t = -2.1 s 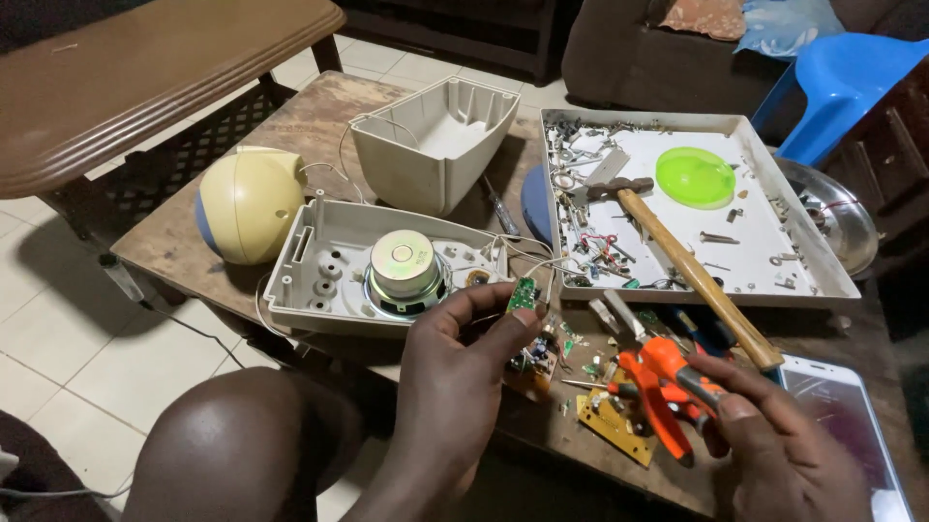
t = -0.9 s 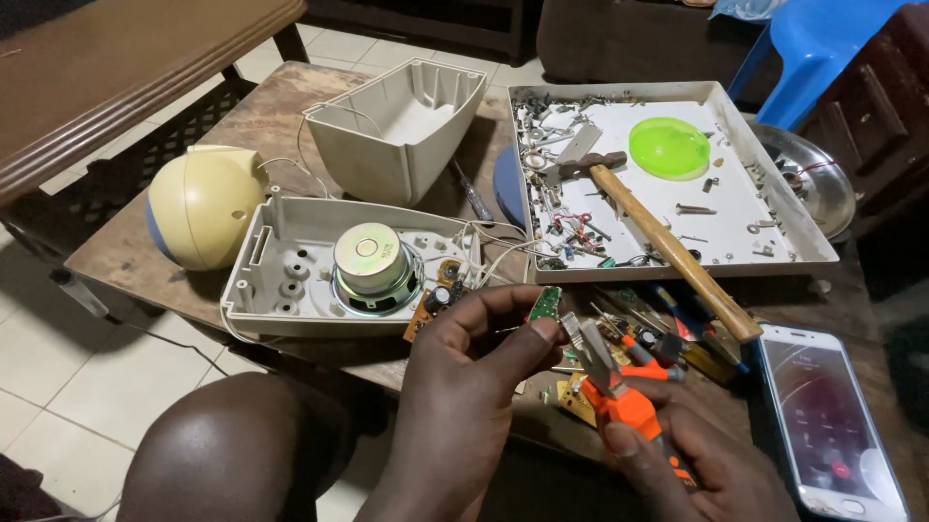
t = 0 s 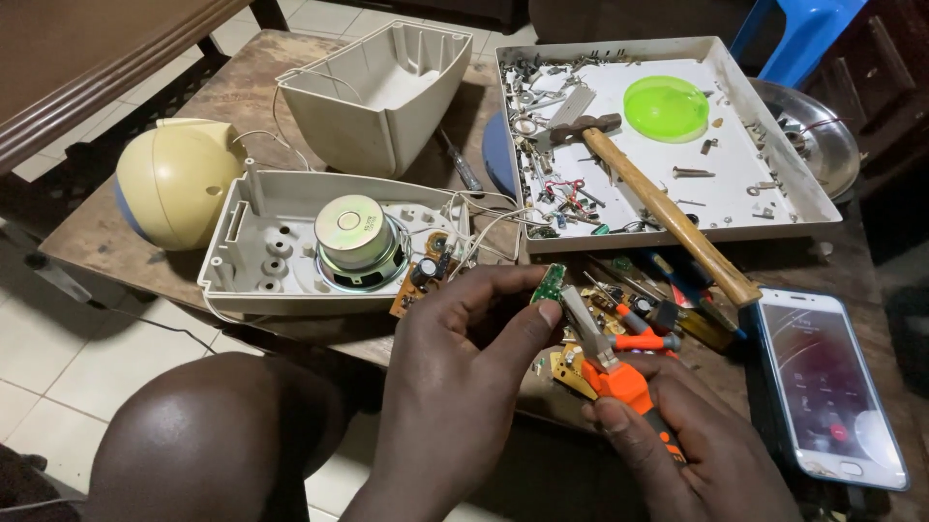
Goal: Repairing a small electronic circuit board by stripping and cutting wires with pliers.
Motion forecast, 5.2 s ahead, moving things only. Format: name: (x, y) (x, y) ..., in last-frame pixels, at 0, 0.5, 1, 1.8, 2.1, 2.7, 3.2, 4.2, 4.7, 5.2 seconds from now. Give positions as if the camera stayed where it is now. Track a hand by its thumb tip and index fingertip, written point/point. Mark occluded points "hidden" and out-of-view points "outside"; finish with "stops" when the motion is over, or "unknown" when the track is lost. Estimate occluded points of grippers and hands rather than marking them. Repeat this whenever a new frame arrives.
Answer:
orange-handled pliers: (617, 377) (613, 383) (634, 379) (637, 373) (637, 376) (617, 378) (623, 377) (588, 313) (567, 304) (569, 302)
small green circuit board: (550, 284) (549, 295) (564, 287) (570, 285) (574, 295) (562, 294) (552, 283) (538, 288) (538, 300) (571, 321)
left hand: (554, 305)/(558, 277) (554, 317)/(553, 283) (570, 306)/(564, 277) (575, 310)/(571, 274) (586, 327)/(577, 282) (565, 334)/(564, 294) (554, 300)/(558, 280) (529, 292)/(551, 290) (531, 303)/(546, 293) (558, 324)/(575, 316)
right hand: (611, 411)/(593, 392) (600, 413)/(612, 396) (613, 398)/(625, 385) (622, 398)/(603, 370) (617, 407)/(618, 376) (601, 406)/(616, 388) (606, 402)/(612, 404) (587, 368)/(597, 323) (570, 362)/(582, 304) (586, 345)/(588, 329)

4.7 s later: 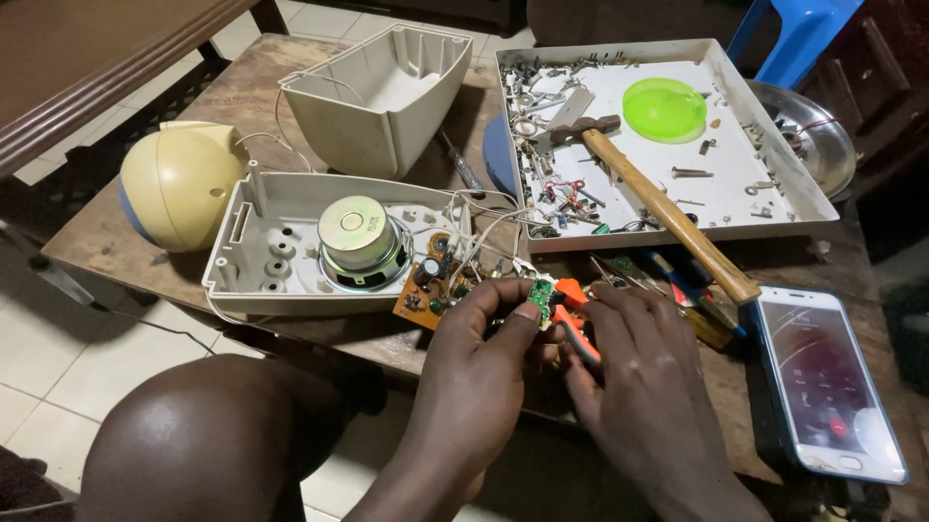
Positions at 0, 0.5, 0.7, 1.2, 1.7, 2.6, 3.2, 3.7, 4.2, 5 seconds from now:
orange-handled pliers: (570, 302) (574, 299) (574, 299) (574, 299) (574, 299) (574, 299) (566, 291) (591, 309) (619, 329) (595, 342)
small green circuit board: (540, 299) (574, 320) (589, 326) (525, 303) (524, 298) (523, 291) (535, 271) (503, 254) (520, 259) (540, 269)
left hand: (534, 302)/(549, 292) (561, 323)/(577, 314) (566, 327)/(580, 319) (520, 305)/(561, 272) (608, 330)/(619, 324) (546, 300)/(539, 263) (526, 293)/(537, 261) (502, 269)/(503, 242) (490, 256)/(511, 237) (530, 269)/(534, 242)
right hand: (572, 361)/(584, 302) (589, 343)/(590, 327) (596, 345)/(602, 332) (623, 357)/(628, 335) (625, 362)/(634, 342) (630, 257)/(634, 225) (576, 352)/(576, 308) (600, 353)/(628, 350) (643, 354)/(623, 388) (601, 384)/(611, 400)

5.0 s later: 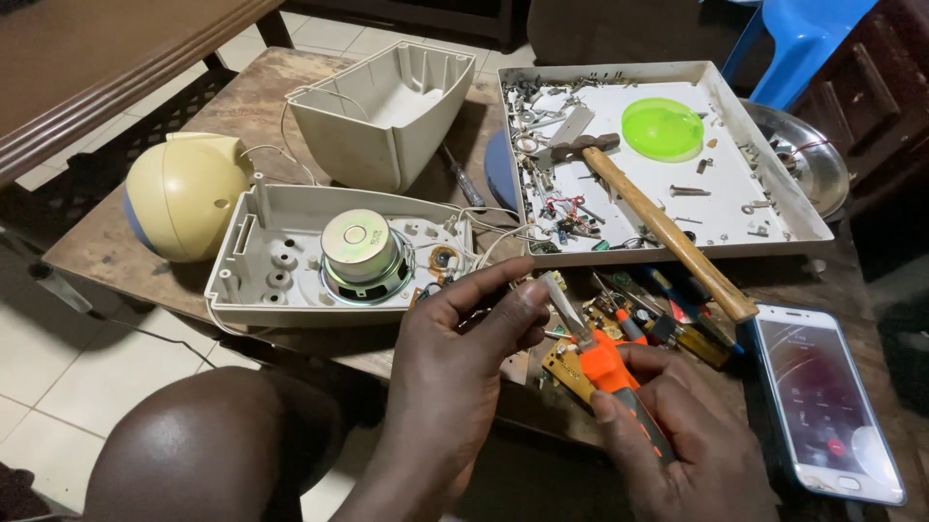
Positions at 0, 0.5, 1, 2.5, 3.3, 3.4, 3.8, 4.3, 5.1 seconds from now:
small green circuit board: (546, 287) (540, 295) (544, 290) (547, 288) (563, 301) (564, 301) (562, 310) (561, 314) (582, 317)
left hand: (536, 287)/(539, 261) (524, 293)/(537, 271) (531, 291)/(550, 265) (542, 304)/(539, 285) (556, 314)/(556, 302) (558, 315)/(555, 303) (557, 322)/(561, 309) (562, 321)/(561, 304) (572, 326)/(574, 312)
right hand: (605, 402)/(615, 418) (607, 403)/(608, 364) (628, 394)/(602, 408) (623, 391)/(602, 423) (631, 383)/(592, 373) (631, 384)/(593, 380) (622, 397)/(596, 419) (622, 392)/(584, 361) (586, 408)/(580, 381)

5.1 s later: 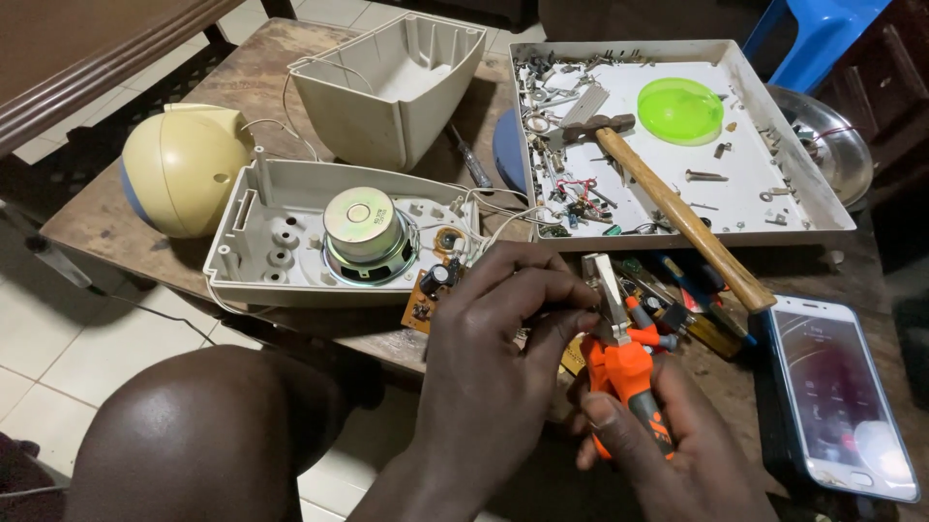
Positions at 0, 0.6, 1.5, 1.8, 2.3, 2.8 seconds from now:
orange-handled pliers: (621, 360) (625, 361) (632, 333) (608, 336) (588, 311) (578, 307)
small green circuit board: (597, 302) (597, 306) (544, 275) (542, 279) stops
left hand: (586, 311)/(589, 296) (588, 319)/(591, 302) (539, 283)/(543, 277) (544, 286)/(539, 280) (545, 292)/(554, 271) (535, 287)/(551, 271)
right hand: (595, 396)/(588, 368) (590, 395)/(594, 394) (619, 384)/(622, 337) (612, 375)/(632, 347) (578, 342)/(605, 323) (574, 360)/(587, 309)

